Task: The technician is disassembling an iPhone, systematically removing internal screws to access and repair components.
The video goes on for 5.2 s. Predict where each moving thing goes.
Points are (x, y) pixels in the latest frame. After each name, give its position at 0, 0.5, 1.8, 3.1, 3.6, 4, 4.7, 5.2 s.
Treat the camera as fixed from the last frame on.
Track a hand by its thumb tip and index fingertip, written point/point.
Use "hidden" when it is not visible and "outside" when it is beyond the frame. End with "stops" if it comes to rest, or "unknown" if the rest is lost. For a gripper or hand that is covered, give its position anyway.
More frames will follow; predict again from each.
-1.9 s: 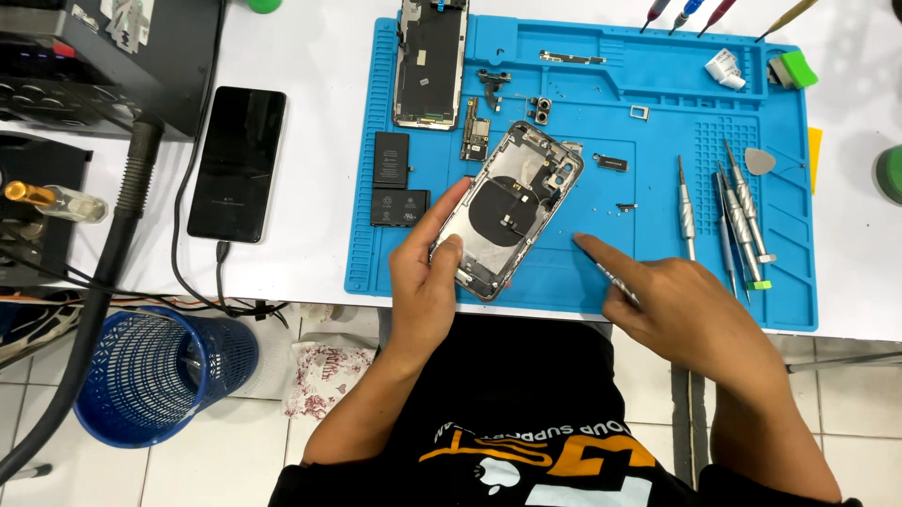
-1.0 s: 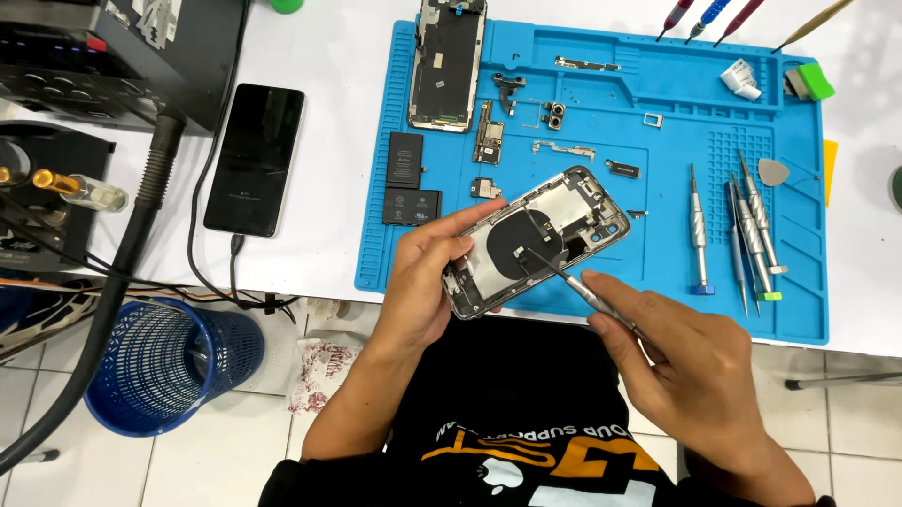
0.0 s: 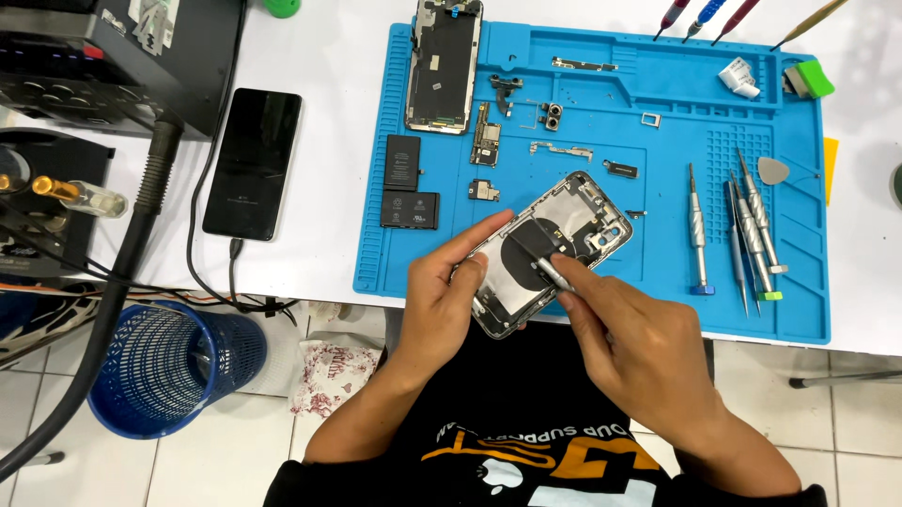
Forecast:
open iPhone rear housing: (544, 255) (545, 255) (546, 255) (547, 251) (548, 251) (547, 251) (536, 235) (525, 216)
silver precision screwdriver: (571, 290) (571, 288) (570, 286) (570, 285) (573, 287) (572, 286) (595, 297) (641, 290)
left hand: (482, 254)/(510, 215) (484, 254)/(509, 211) (490, 252)/(515, 213) (489, 251)/(515, 210) (491, 249)/(515, 212) (491, 249)/(515, 209) (481, 247)/(503, 204) (467, 236)/(477, 188)
right hand: (568, 303)/(559, 261) (566, 296)/(559, 256) (560, 292)/(562, 256) (560, 289)/(562, 254) (561, 288)/(558, 259) (557, 289)/(563, 255) (583, 301)/(581, 271) (631, 295)/(629, 248)

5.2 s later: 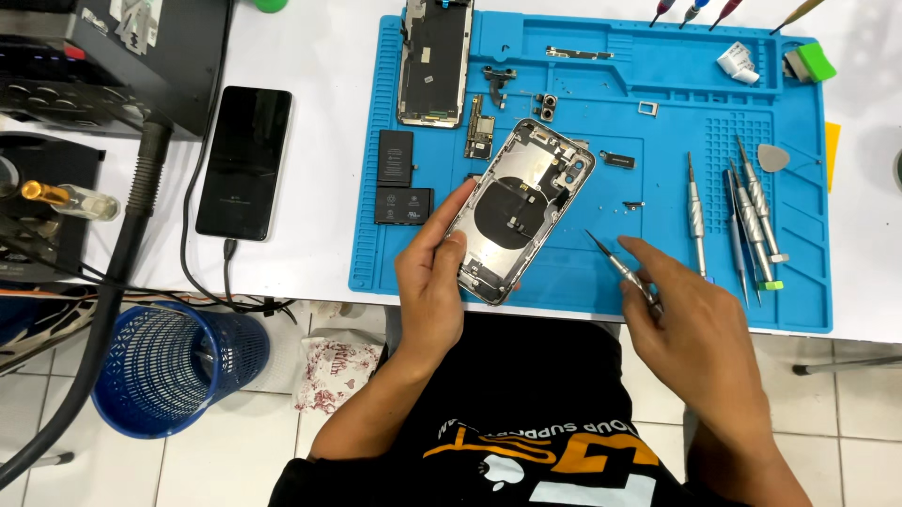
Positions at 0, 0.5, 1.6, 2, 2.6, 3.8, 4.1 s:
open iPhone rear housing: (517, 211) (520, 216) (528, 231) (531, 238) (529, 241) (538, 254) (536, 252)
silver precision screwdriver: (637, 283) (636, 284) (607, 281) (568, 272) (559, 259) (572, 269) (573, 268)
left hand: (458, 233)/(468, 184) (462, 234)/(469, 185) (463, 244)/(482, 196) (466, 246)/(489, 201) (467, 244)/(489, 203) (480, 248)/(504, 212) (475, 257)/(503, 213)
right hand: (627, 289)/(624, 241) (635, 286)/(613, 235) (599, 290)/(602, 245) (567, 280)/(559, 245) (563, 267)/(557, 239) (573, 280)/(564, 242) (569, 273)/(556, 241)

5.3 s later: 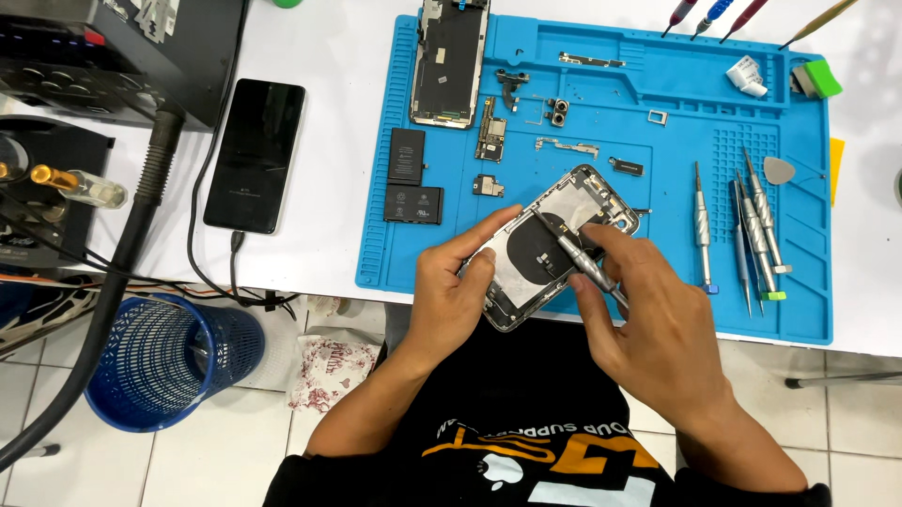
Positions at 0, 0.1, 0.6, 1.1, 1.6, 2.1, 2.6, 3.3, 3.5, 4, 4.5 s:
open iPhone rear housing: (551, 248) (551, 247) (550, 247) (550, 247) (551, 247) (548, 244) (555, 244) (548, 234) (540, 226) stops
silver precision screwdriver: (591, 268) (586, 267) (590, 266) (589, 266) (590, 267) (596, 275) (600, 294) (643, 304) (693, 289) (653, 294) (654, 296)
left hand: (488, 250)/(516, 208) (489, 249)/(514, 207) (488, 248)/(513, 207) (487, 248)/(513, 207) (489, 249)/(514, 207) (485, 249)/(511, 204) (515, 243)/(521, 223) (505, 237)/(522, 234) (496, 228)/(513, 228) stops
right hand: (583, 280)/(591, 230) (586, 278)/(594, 230) (579, 279)/(591, 226) (580, 273)/(584, 234) (580, 274)/(582, 238) (585, 284)/(591, 238) (587, 295)/(592, 255) (615, 306)/(617, 268) (685, 291)/(695, 256) (646, 300)/(644, 253) (646, 298)/(615, 241)

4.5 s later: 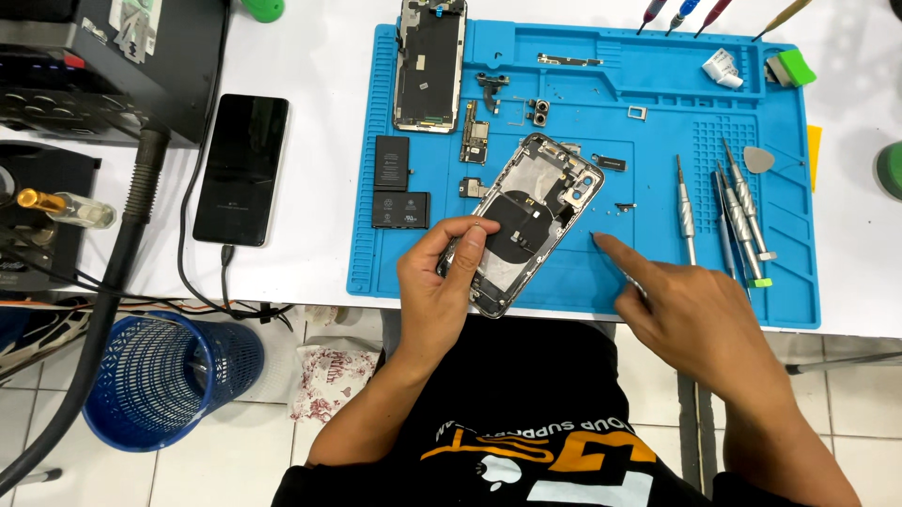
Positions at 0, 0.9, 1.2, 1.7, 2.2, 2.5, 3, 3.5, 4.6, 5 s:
open iPhone rear housing: (523, 225) (529, 232) (527, 233) (527, 233) (515, 216) (479, 200) (484, 203) (515, 216) (545, 273) (537, 262)
silver precision screwdriver: (641, 289) (596, 276) (521, 249) (513, 251) (679, 173) (637, 210) (630, 219) (692, 208) (644, 212) (644, 275)
left hand: (478, 231)/(495, 228) (489, 236)/(503, 235) (493, 241)/(500, 243) (495, 241)/(501, 244) (480, 234)/(491, 215) (442, 225)/(451, 209) (446, 225)/(453, 213) (472, 230)/(482, 217) (514, 261)/(536, 225) (514, 252)/(528, 208)
right hand: (633, 291)/(601, 236) (566, 252)/(552, 233) (526, 230)/(493, 222) (516, 224)/(501, 225) (632, 169)/(624, 173) (604, 209)/(601, 208) (604, 223)/(596, 213) (661, 218)/(658, 191) (621, 225)/(591, 184) (649, 280)/(638, 221)

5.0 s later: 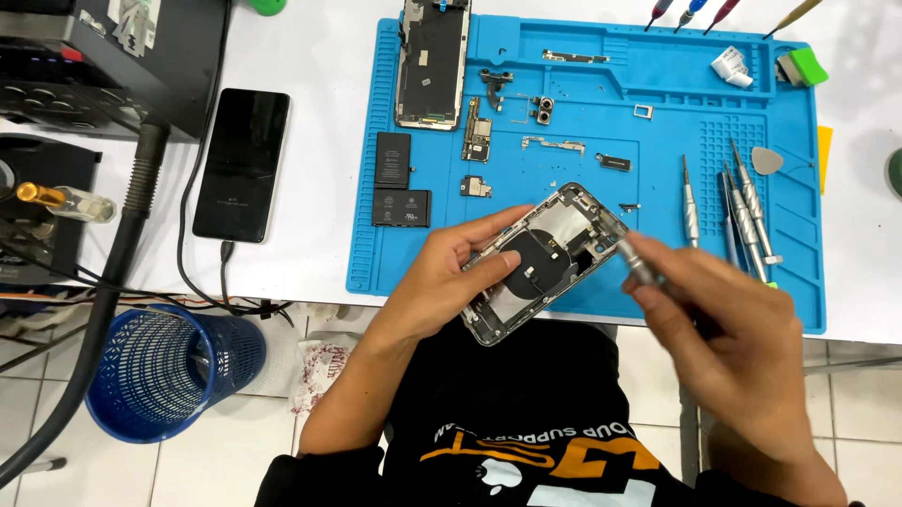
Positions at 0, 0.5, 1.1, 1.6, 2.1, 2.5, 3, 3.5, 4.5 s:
silver precision screwdriver: (648, 279) (580, 274) stops
right hand: (653, 284)/(643, 223) (591, 293)/(577, 257) (592, 284)/(577, 253) (591, 287)/(574, 244) (576, 285)/(557, 251) (580, 288)/(559, 249) (583, 281)/(562, 252) (574, 280)/(570, 241) (569, 284)/(597, 210)

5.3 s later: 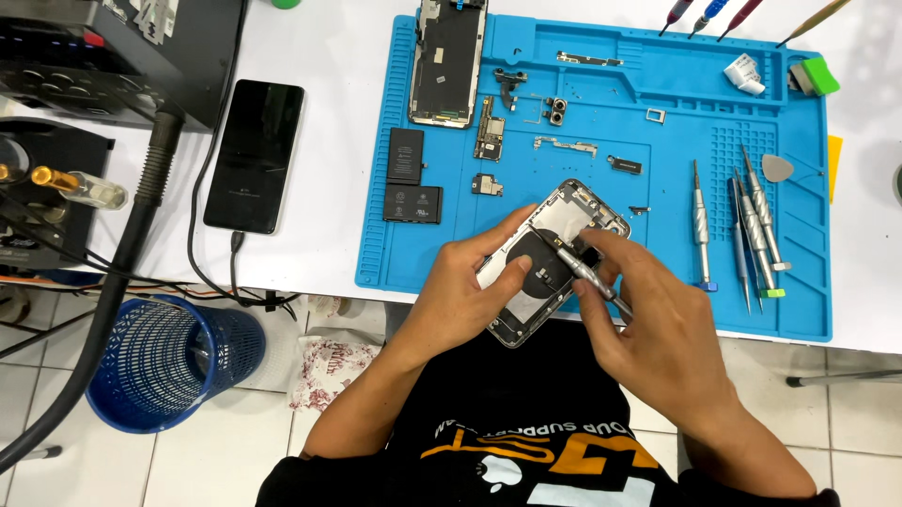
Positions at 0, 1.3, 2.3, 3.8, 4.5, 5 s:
open iPhone rear housing: (550, 263) (550, 262) (527, 237) (531, 249) stops
silver precision screwdriver: (589, 276) (588, 276) (671, 286) (675, 304) (613, 264) (603, 263)
left hand: (529, 257)/(534, 204) (527, 257)/(535, 206) (504, 235)/(494, 186) (505, 246)/(508, 195) stops
right hand: (583, 284)/(582, 242) (583, 285)/(583, 254) (665, 295)/(664, 267) (658, 307)/(636, 242) (606, 275)/(598, 239) (609, 264)/(591, 235)

